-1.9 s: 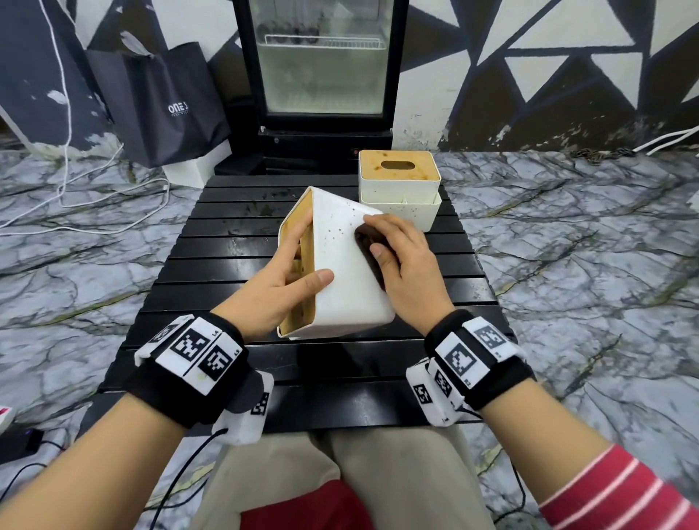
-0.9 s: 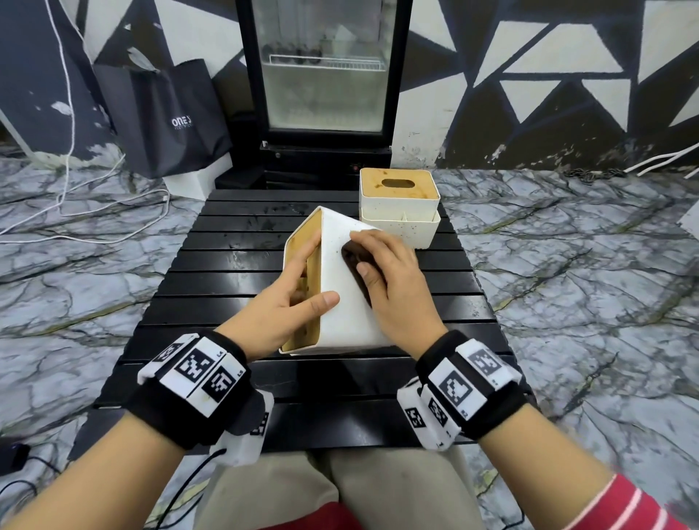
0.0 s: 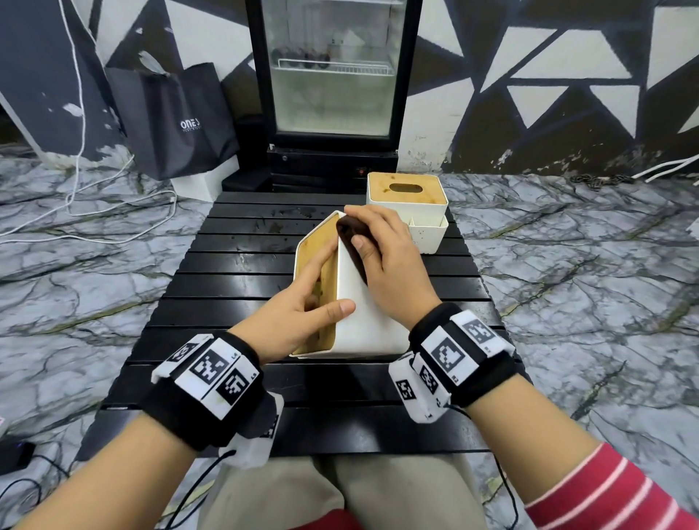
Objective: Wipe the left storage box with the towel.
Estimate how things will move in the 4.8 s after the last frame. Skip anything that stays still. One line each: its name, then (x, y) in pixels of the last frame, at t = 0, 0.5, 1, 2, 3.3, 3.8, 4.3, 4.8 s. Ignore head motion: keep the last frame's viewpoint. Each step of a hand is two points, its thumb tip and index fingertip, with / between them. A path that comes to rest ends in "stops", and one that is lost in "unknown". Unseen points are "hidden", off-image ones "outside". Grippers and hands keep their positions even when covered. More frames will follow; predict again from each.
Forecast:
white storage box with wooden lid: (349, 288) (348, 289) (338, 286) (337, 285) (350, 289) (356, 291) (362, 294) (361, 298)
dark brown towel: (349, 236) (347, 236) (340, 267) (366, 287) (359, 263) (356, 231) (363, 234) (397, 261)
left hand: (354, 303)/(339, 231) (354, 298)/(340, 228) (350, 286)/(333, 222) (340, 281)/(321, 219) (359, 303)/(340, 233) (361, 317)/(348, 236) (365, 319)/(359, 241) (356, 330)/(352, 243)
right hand: (359, 238)/(346, 212) (357, 236)/(346, 209) (349, 272)/(338, 242) (377, 286)/(365, 259) (372, 264)/(362, 234) (369, 229)/(359, 201) (375, 227)/(361, 201) (405, 250)/(390, 225)

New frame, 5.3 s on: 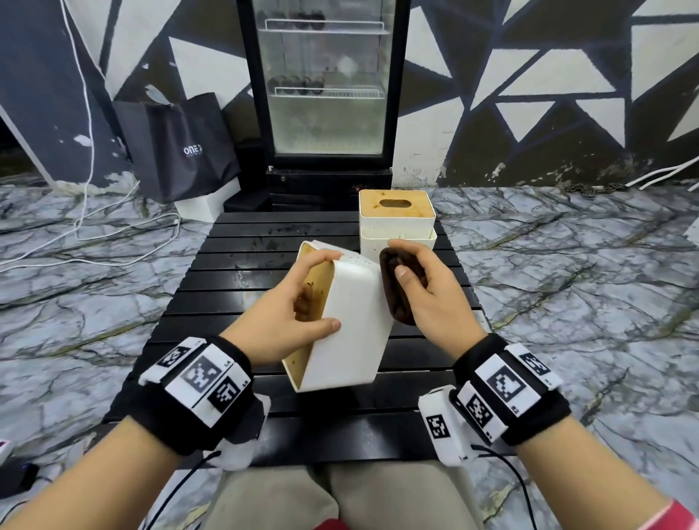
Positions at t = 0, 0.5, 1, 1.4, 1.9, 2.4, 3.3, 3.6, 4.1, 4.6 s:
white storage box with wooden lid: (341, 317) (345, 313) (342, 305) (344, 304) (346, 303) (351, 305) (342, 303) stops
dark brown towel: (393, 282) (391, 308) (360, 297) (363, 297) (353, 303) (357, 261) (349, 292) (368, 299) (367, 295) (363, 273)
left hand: (342, 325)/(344, 254) (360, 301)/(327, 244) (361, 313)/(337, 246) (373, 317)/(344, 248) (361, 320)/(343, 250) (364, 326)/(349, 255) (356, 318)/(338, 252) (353, 323)/(338, 254) (355, 319)/(340, 253) (352, 326)/(339, 257)
right hand: (398, 268)/(386, 244) (395, 295)/(384, 272) (368, 295)/(357, 272) (372, 298)/(361, 273) (364, 304)/(352, 278) (363, 260)/(353, 240) (359, 290)/(345, 267) (375, 298)/(365, 274) (375, 294)/(363, 271) (370, 270)/(360, 250)

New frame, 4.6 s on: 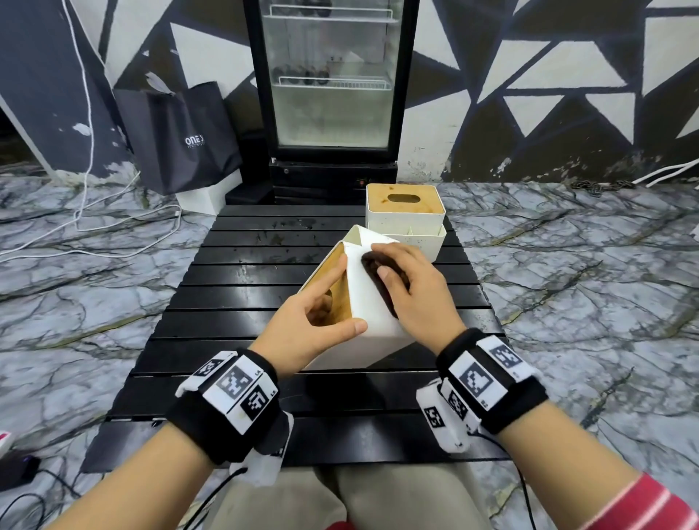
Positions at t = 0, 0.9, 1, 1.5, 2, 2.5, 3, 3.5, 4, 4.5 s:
white storage box with wooden lid: (356, 304) (360, 305) (363, 306) (364, 310) (369, 311) (368, 310) (369, 312) (358, 306) (357, 306) (363, 309)
dark brown towel: (375, 271) (355, 304) (357, 315) (380, 316) (390, 266) (390, 259) (385, 251) (362, 288) (369, 304) (365, 274)
left hand: (366, 327)/(351, 254) (351, 341)/(342, 259) (345, 329)/(339, 253) (353, 324)/(342, 254) (354, 324)/(342, 254) (357, 320)/(349, 255) (366, 320)/(351, 256) (355, 312)/(343, 249) (347, 314)/(339, 252) (349, 323)/(345, 256)
right hand: (382, 268)/(372, 247) (368, 306)/(356, 278) (371, 325)/(358, 296) (394, 321)/(380, 294) (400, 271)/(391, 245) (398, 261)/(390, 237) (393, 256)/(384, 228) (374, 295)/(365, 264) (383, 314)/(369, 282) (378, 278)/(362, 252)

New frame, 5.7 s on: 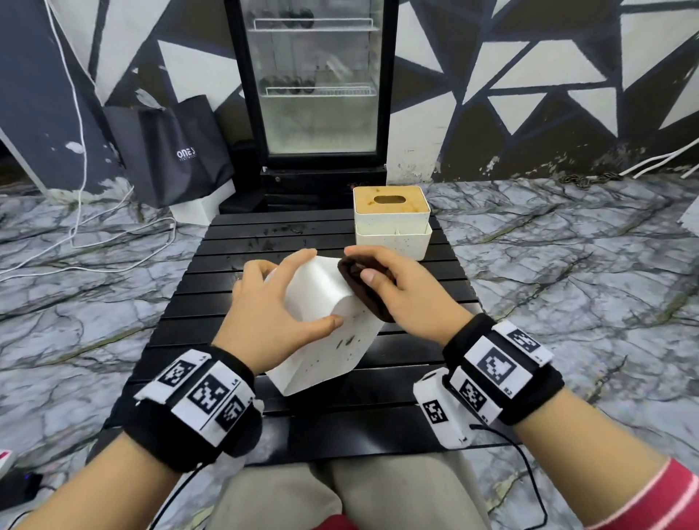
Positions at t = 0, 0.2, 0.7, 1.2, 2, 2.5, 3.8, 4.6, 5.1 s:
white storage box with wooden lid: (325, 321) (348, 324) (371, 326) (369, 325) (360, 329) (357, 330) (360, 323) (371, 320) (369, 323)
dark brown towel: (359, 282) (407, 271) (406, 265) (404, 267) (381, 287) (376, 289) (382, 287) (373, 302) (370, 313)
left hand: (344, 319)/(318, 245) (341, 342)/(321, 265) (355, 341)/(343, 283) (354, 342)/(345, 285) (357, 345)/(347, 287) (362, 346)/(350, 286) (379, 347)/(351, 285) (356, 312)/(364, 283) (359, 316)/(364, 287)
right hand: (363, 271)/(344, 249) (407, 259)/(390, 242) (410, 259)/(400, 241) (408, 267)/(393, 250) (394, 287)/(379, 265) (385, 292)/(370, 272) (388, 289)/(372, 268) (379, 307)/(359, 288) (375, 317)/(355, 297)

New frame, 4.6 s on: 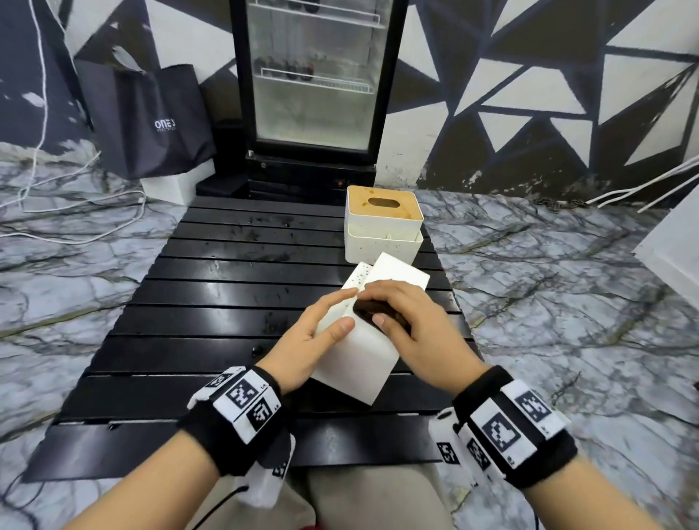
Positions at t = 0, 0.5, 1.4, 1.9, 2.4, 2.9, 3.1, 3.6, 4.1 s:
white storage box with wooden lid: (367, 329) (364, 331) (366, 332) (366, 334) (365, 331) (368, 330) (361, 330) (366, 332) (323, 335)
dark brown towel: (370, 310) (366, 321) (388, 270) (372, 306) (370, 291) (391, 263) (412, 275) (398, 270) (407, 299)
left hand: (353, 319)/(362, 289) (356, 324)/(361, 293) (355, 326)/(361, 295) (354, 326)/(360, 296) (355, 325)/(361, 292) (351, 326)/(359, 295) (330, 321)/(345, 291) (364, 352)/(342, 285) (301, 330)/(285, 251)
right hand: (376, 316)/(357, 294) (372, 326)/(352, 303) (393, 273)/(376, 257) (381, 308)/(361, 282) (376, 293)/(359, 274) (395, 257)/(379, 244) (411, 259)/(394, 247) (399, 259)/(383, 245) (401, 287)/(392, 276)

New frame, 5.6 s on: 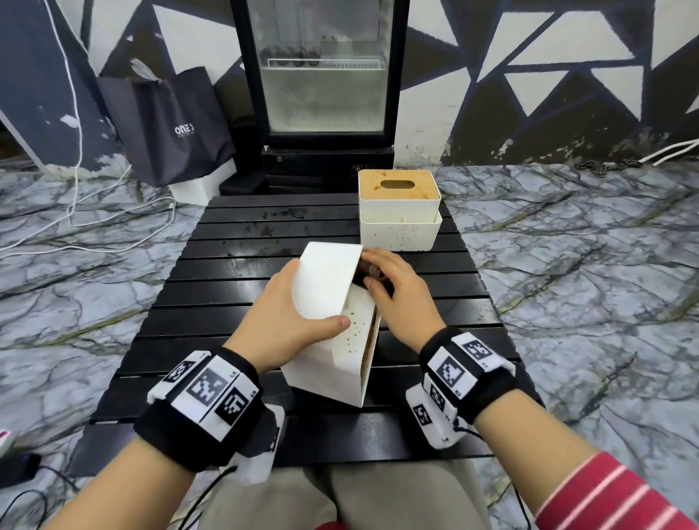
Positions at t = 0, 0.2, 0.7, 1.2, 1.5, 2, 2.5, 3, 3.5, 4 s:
dark brown towel: (369, 275) (365, 295) (364, 297) (366, 285) (372, 304) (359, 342) (359, 344) (359, 337) stops
left hand: (347, 321)/(332, 265) (346, 320)/(333, 265) (350, 321)/(335, 266) (349, 318)/(333, 265) (351, 319)/(330, 269) (343, 321)/(325, 277) (348, 321)/(330, 284) (347, 322)/(330, 285) (350, 323)/(335, 277) (352, 324)/(338, 280)
right hand: (368, 282)/(359, 253) (364, 300)/(355, 269) (362, 307)/(353, 275) (369, 291)/(356, 263) (380, 320)/(370, 290) (357, 355)/(344, 315) (359, 354)/(341, 319) (364, 348)/(345, 315) stops

